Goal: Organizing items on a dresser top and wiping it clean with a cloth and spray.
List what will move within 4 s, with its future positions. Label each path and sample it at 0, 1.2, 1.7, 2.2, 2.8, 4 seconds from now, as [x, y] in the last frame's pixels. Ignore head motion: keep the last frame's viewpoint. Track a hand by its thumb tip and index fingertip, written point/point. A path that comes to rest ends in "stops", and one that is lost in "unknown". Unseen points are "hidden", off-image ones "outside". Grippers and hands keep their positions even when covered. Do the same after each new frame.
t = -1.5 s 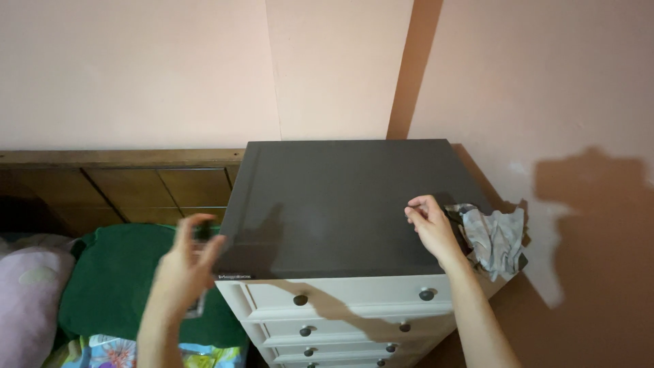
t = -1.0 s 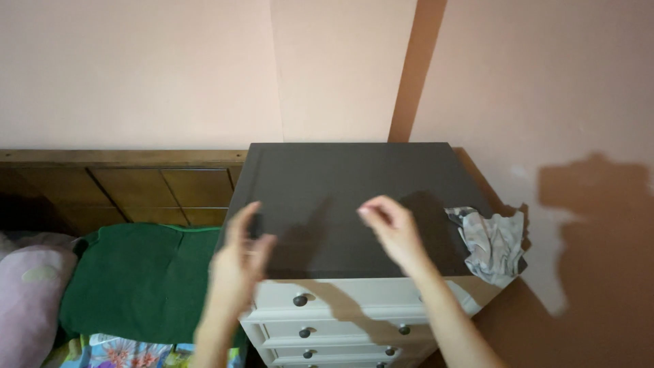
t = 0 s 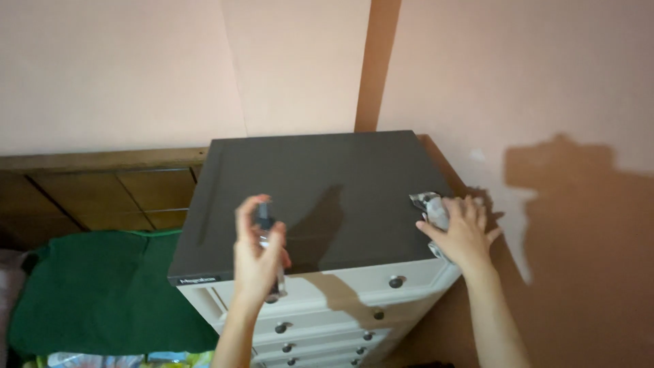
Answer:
small clear spray bottle: [270, 250] [155, 220] [173, 212] [205, 182] [198, 186] [233, 170]
grey cleaning cloth: [439, 215] [405, 200] [201, 191] [371, 169] [243, 162] [356, 137]
left hand: [286, 231]/[269, 199] [146, 198]/[161, 200] [160, 192]/[171, 193] [198, 161]/[203, 167] [192, 167]/[195, 174] [237, 157]/[227, 157]
right hand: [419, 225]/[447, 195] [402, 206]/[403, 190] [202, 221]/[200, 190] [367, 179]/[366, 162] [243, 186]/[241, 166] [348, 147]/[350, 135]

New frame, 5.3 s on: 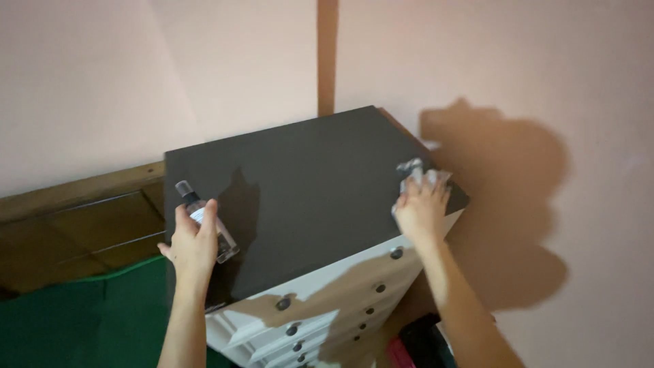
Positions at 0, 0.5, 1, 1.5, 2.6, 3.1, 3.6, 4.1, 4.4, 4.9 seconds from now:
small clear spray bottle: [207, 223] [136, 286] [141, 299] [136, 276] [116, 263] [156, 216] [162, 223] [167, 229] [182, 226] [330, 189]
grey cleaning cloth: [422, 181] [185, 263] [331, 190] [158, 199] [171, 273] [181, 154] [296, 155] [301, 218] [405, 186] [404, 189]
left hand: [214, 204]/[189, 205] [114, 262]/[132, 256] [145, 279]/[146, 269] [142, 263]/[135, 271] [101, 257]/[105, 254] [160, 223]/[134, 212] [170, 231]/[147, 217] [170, 237]/[151, 223] [183, 239]/[165, 227] [329, 196]/[321, 184]
right hand: [404, 195]/[412, 176] [186, 315]/[183, 286] [325, 217]/[316, 196] [165, 214]/[147, 206] [211, 295]/[165, 297] [188, 175]/[174, 160] [292, 175]/[288, 160] [308, 255]/[297, 233] [399, 214]/[393, 191] [411, 228]/[399, 203]

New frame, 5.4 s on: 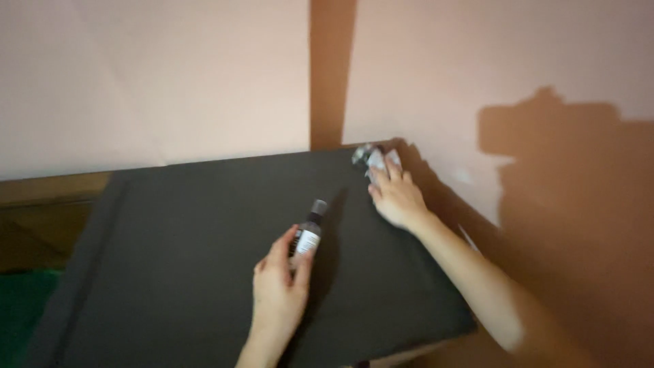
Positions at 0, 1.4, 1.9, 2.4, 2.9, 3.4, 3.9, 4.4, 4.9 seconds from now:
small clear spray bottle: [307, 238] [172, 253] [119, 261] [71, 269] [61, 298] outside outside outside outside
grey cleaning cloth: [376, 162] [299, 226] [257, 161] [134, 244] [300, 272] outside [446, 270] [181, 360] [91, 263]
left hand: [306, 252]/[292, 227] [185, 259]/[141, 242] [135, 271]/[95, 256] [73, 276]/[49, 261] [51, 308]/[56, 282] outside outside outside outside
right hand: [371, 189]/[373, 168] [316, 266]/[297, 242] [238, 188]/[239, 168] [136, 286]/[111, 260] [287, 310]/[279, 284] outside [435, 305]/[428, 282] outside [85, 305]/[74, 284]

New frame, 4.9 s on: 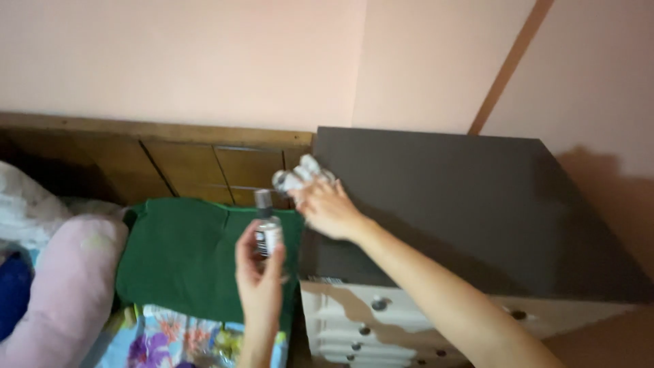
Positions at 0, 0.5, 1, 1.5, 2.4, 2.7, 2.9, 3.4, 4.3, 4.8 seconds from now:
small clear spray bottle: [269, 235] [341, 201] [338, 195] [350, 227] [409, 310] outside outside outside outside outside
grey cleaning cloth: [305, 179] [458, 135] [513, 184] [410, 239] [596, 267] [421, 270] [336, 290] outside outside outside
left hand: [279, 246]/[259, 225] [348, 206]/[333, 191] [350, 201]/[330, 186] [364, 237]/[345, 214] [433, 327]/[404, 301] outside outside outside outside outside
right hand: [298, 206]/[289, 191] [443, 159]/[445, 148] [489, 203]/[498, 183] [405, 291]/[398, 261] [576, 302]/[572, 280] [426, 310]/[411, 294] [356, 330]/[339, 324] outside outside outside

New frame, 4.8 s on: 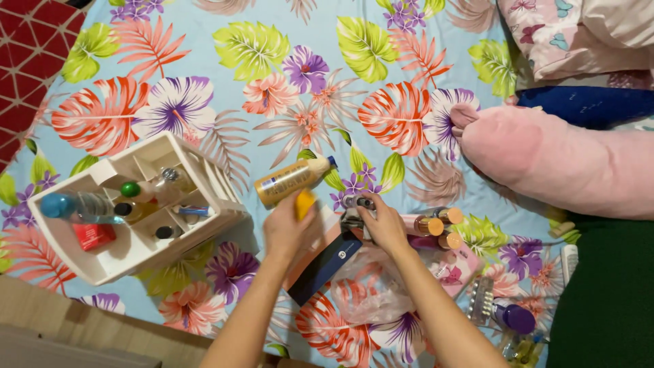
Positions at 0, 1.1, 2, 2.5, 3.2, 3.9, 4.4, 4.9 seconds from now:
grey cleaning cloth: [354, 220] [346, 256] outside outside hidden outside outside outside
striped eyewear box: [321, 256] [303, 257] outside outside outside outside outside outside
small yellow box: [304, 204] [351, 190] [351, 190] [351, 190] hidden hidden hidden hidden
left hand: [314, 206]/[299, 190] [298, 267]/[292, 268] outside/[347, 315] outside outside outside outside outside
right hand: [359, 208]/[364, 194] [360, 233]/[349, 236] outside outside unknown

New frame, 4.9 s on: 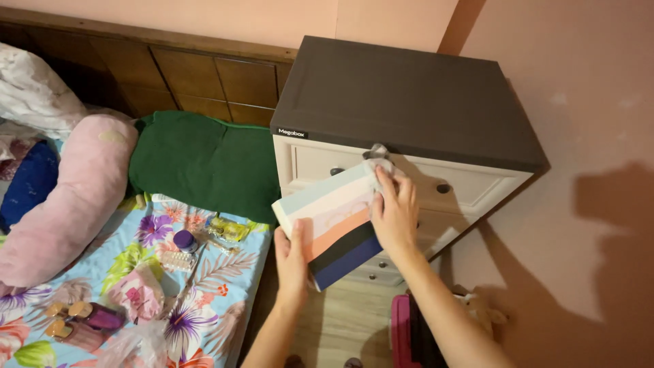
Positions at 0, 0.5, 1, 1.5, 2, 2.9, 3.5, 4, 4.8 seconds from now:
grey cleaning cloth: [379, 162] [393, 172] [409, 176] [376, 177] [336, 211] [371, 184] [360, 194] [343, 177] [312, 232]
striped eyewear box: [333, 225] [327, 212] [326, 210] [340, 235] [345, 273] [331, 242] [331, 250] [342, 245] [321, 216]
left hand: [294, 224]/[300, 224] [287, 221]/[305, 216] [278, 225]/[295, 219] [302, 223]/[301, 214] [339, 250]/[329, 228] [336, 218]/[314, 185] [350, 227]/[326, 205] [314, 202]/[316, 201] [262, 197]/[285, 194]
right hand: [371, 206]/[370, 173] [383, 211]/[380, 180] [413, 189]/[416, 172] [392, 185]/[383, 167] [338, 223]/[329, 195] [382, 197]/[379, 178] [373, 198]/[367, 187] [331, 213]/[325, 177] [334, 264]/[307, 248]

